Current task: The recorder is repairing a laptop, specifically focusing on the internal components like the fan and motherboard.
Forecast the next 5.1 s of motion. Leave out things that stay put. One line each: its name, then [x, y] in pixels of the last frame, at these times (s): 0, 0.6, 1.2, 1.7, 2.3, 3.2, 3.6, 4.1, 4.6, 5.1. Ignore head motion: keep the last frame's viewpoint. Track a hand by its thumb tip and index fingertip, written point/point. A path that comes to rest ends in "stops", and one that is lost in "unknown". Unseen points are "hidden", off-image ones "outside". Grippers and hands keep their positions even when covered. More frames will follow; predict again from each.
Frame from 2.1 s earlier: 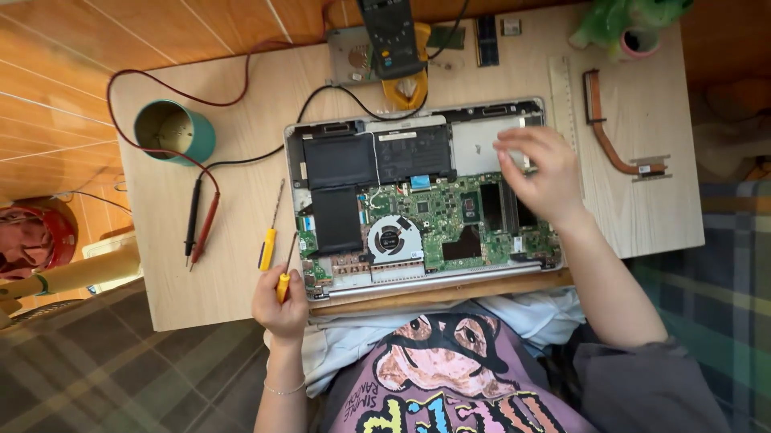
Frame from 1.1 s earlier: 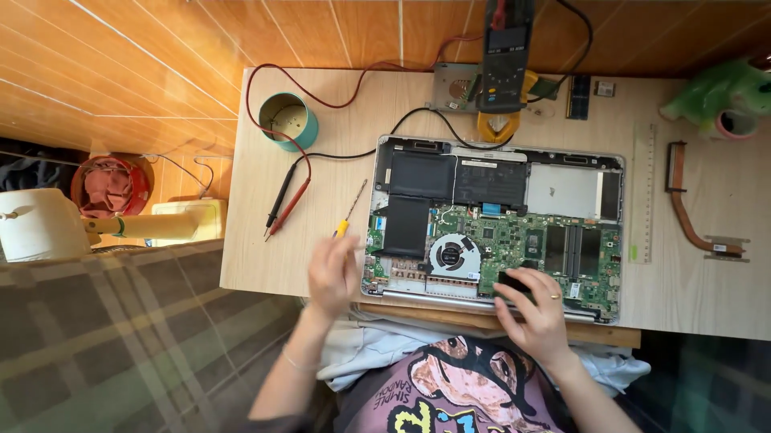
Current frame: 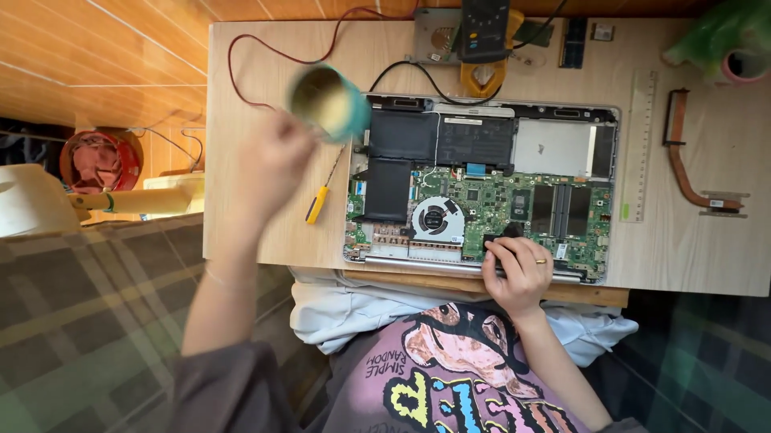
teal round tin: [328, 103] [527, 281] [528, 246] [528, 244] [546, 238] [523, 245] [526, 241] [558, 213] stops
yellow and red screwdriver: hidden [481, 315] [373, 251] [415, 266] [401, 280] [483, 268] [472, 273] [418, 245] [422, 232] [428, 234]
left hand: [316, 143]/[310, 141] [473, 304]/[502, 289] [378, 268]/[364, 245] [401, 294]/[399, 265] [358, 313]/[368, 270] [487, 282]/[477, 272] [471, 288]/[464, 276] [407, 252]/[397, 246] [413, 235]/[402, 232] [421, 238]/[410, 233]
right hand: [492, 250]/[492, 245] [490, 296]/[582, 259] [491, 254]/[594, 243] [487, 261]/[590, 235] [498, 254]/[611, 228] [485, 259]/[565, 236] [485, 260]/[566, 230] [520, 231]/[596, 199] [467, 258]/[472, 242] [464, 258]/[469, 242]

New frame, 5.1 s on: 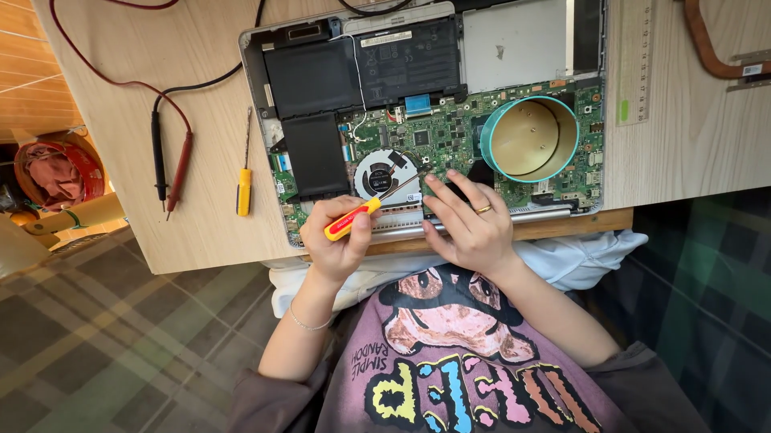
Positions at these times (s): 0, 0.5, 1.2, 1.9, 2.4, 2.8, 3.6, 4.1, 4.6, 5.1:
yellow and red screwdriver: [375, 203] [379, 206] [378, 207] [324, 211] [324, 211] [325, 209] [332, 213] [369, 199] [389, 199] [389, 197]
left hand: [366, 212]/[355, 207] [373, 218]/[361, 210] [372, 217]/[359, 211] [306, 225]/[297, 215] [302, 223]/[298, 214] [306, 221]/[300, 211] [308, 218]/[305, 211] [361, 203]/[351, 197] [392, 206]/[378, 202] [392, 205]/[377, 201]
right hand: [427, 217]/[429, 197] [427, 217]/[429, 198] [434, 201]/[429, 167] [429, 197]/[424, 170] [434, 188]/[429, 165] [430, 199]/[429, 168] [435, 205]/[425, 180] [442, 191]/[429, 167] stops

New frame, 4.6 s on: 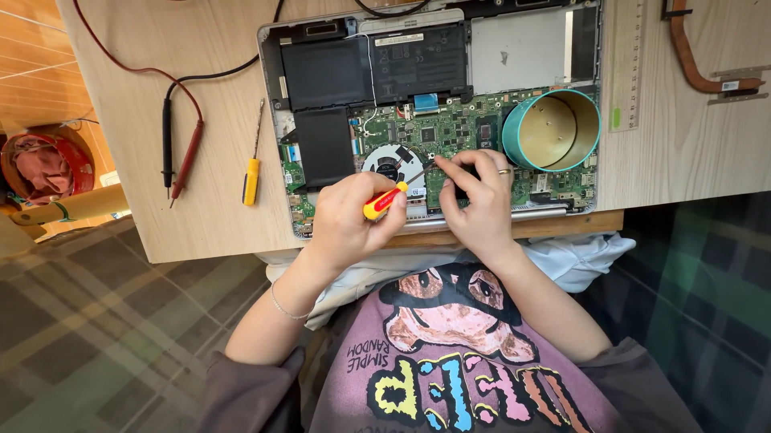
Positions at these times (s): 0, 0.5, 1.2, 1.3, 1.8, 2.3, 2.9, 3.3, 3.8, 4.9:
yellow and red screwdriver: [400, 188] [401, 186] [392, 189] [392, 186] [389, 179] [372, 177] [351, 176] [346, 181] [379, 184] [385, 188]
left hand: [403, 195]/[390, 190] [403, 194]/[390, 188] [392, 194]/[379, 189] [390, 191]/[378, 186] [387, 180]/[375, 179] [368, 177]/[356, 176] [341, 177]/[334, 178] [336, 182]/[327, 182] [376, 188]/[363, 184] [386, 194]/[372, 192]

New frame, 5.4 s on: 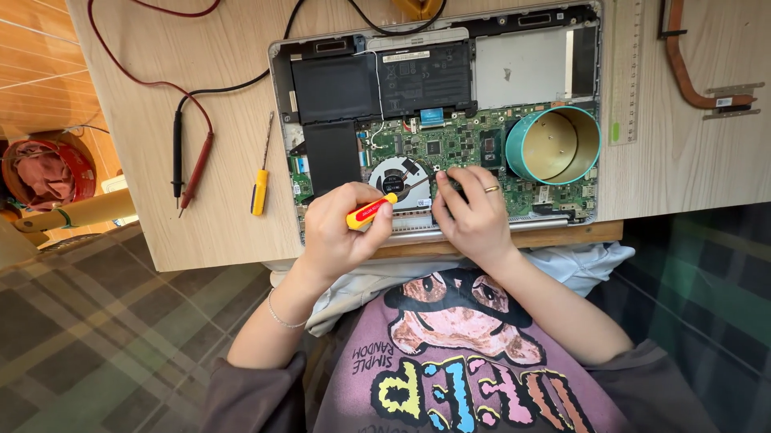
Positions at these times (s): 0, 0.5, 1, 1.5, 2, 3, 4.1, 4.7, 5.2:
yellow and red screwdriver: [389, 200] [390, 199] [398, 199] [404, 196] [413, 193] hidden hidden hidden hidden
left hand: [390, 204]/[375, 202] [390, 204]/[377, 202] [399, 204]/[385, 200] [405, 202]/[392, 197] [419, 201]/[402, 194] [469, 204]/[476, 182] [465, 190]/[470, 154] [481, 191]/[506, 148] [462, 181]/[469, 138]
right hand: [442, 192]/[441, 174] [440, 195]/[440, 177] [449, 191]/[443, 176] [453, 186]/[443, 173] [450, 188]/[443, 170] [447, 190]/[457, 159] [440, 191]/[457, 155] [441, 190]/[455, 160] [434, 195]/[450, 155]

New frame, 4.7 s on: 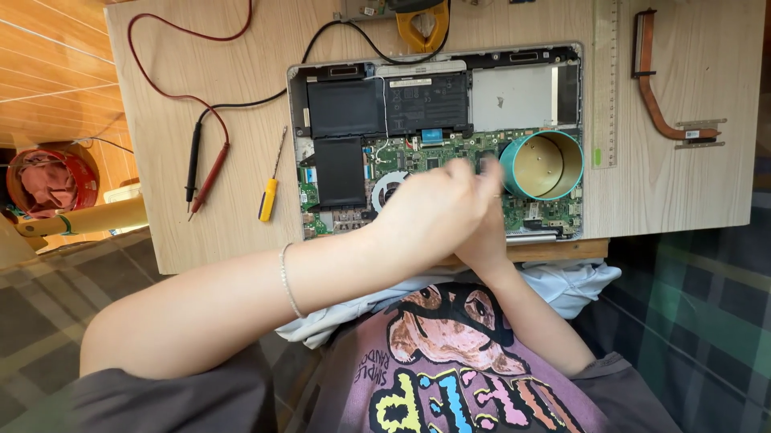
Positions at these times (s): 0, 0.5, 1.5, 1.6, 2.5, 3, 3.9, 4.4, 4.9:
yellow and red screwdriver: hidden hidden hidden hidden hidden hidden [262, 228] [288, 236] [282, 240]
left hand: [476, 201]/[498, 163] [458, 194]/[464, 155] [470, 223]/[476, 203] [475, 214]/[479, 190] [463, 199]/[466, 197] [481, 210]/[483, 208] [278, 234]/[265, 224] [297, 240]/[285, 231] [290, 242]/[278, 232]
right hand: [437, 205]/[450, 176] [431, 208]/[446, 170] [442, 204]/[453, 178] [449, 199]/[461, 177] [445, 203]/[456, 184] [446, 201]/[457, 183] [417, 223]/[431, 195] [381, 245]/[370, 217] [377, 244]/[371, 220]

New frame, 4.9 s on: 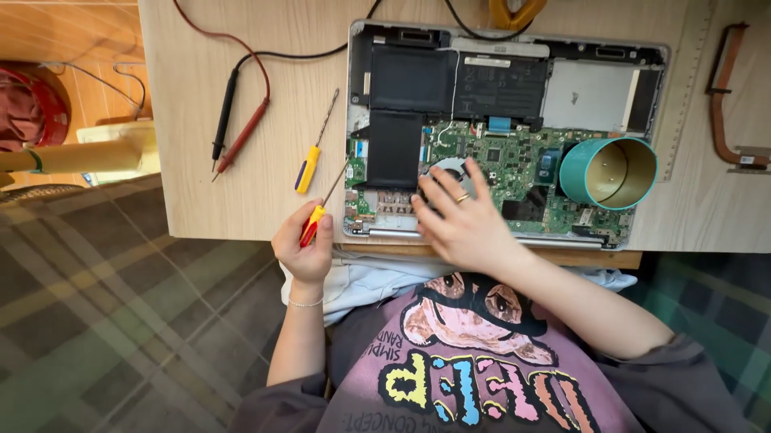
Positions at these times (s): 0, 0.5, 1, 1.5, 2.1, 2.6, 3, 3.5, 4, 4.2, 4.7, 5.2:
teal round tin: [608, 173] [608, 173] [608, 173] [608, 173] [608, 173] [603, 198] [619, 245] [616, 254] [606, 251] [596, 221] [608, 175] [604, 174]
yellow and red screwdriver: [319, 209] [352, 235] [358, 232] [355, 229] [392, 212] [493, 263] [541, 282] [536, 282] [518, 275] [485, 267] [370, 242] [351, 229]
left hand: [328, 213]/[315, 201] [355, 247]/[349, 230] [361, 242]/[354, 225] [355, 242]/[344, 224] [388, 231]/[377, 212] [478, 274]/[478, 251] [528, 296]/[542, 283] [524, 296]/[534, 282] [505, 285]/[503, 271] [465, 275]/[464, 260] [346, 240]/[354, 240] [331, 225]/[340, 228]
right hand: [422, 227]/[419, 200] [432, 218]/[423, 195] [434, 208]/[415, 197] [431, 199]/[423, 183] [566, 212]/[696, 175] [555, 221]/[701, 179] [542, 267]/[741, 270] [533, 274]/[735, 288] [530, 275]/[716, 270] [538, 251]/[684, 208] [560, 197]/[690, 163] [445, 220]/[440, 200]

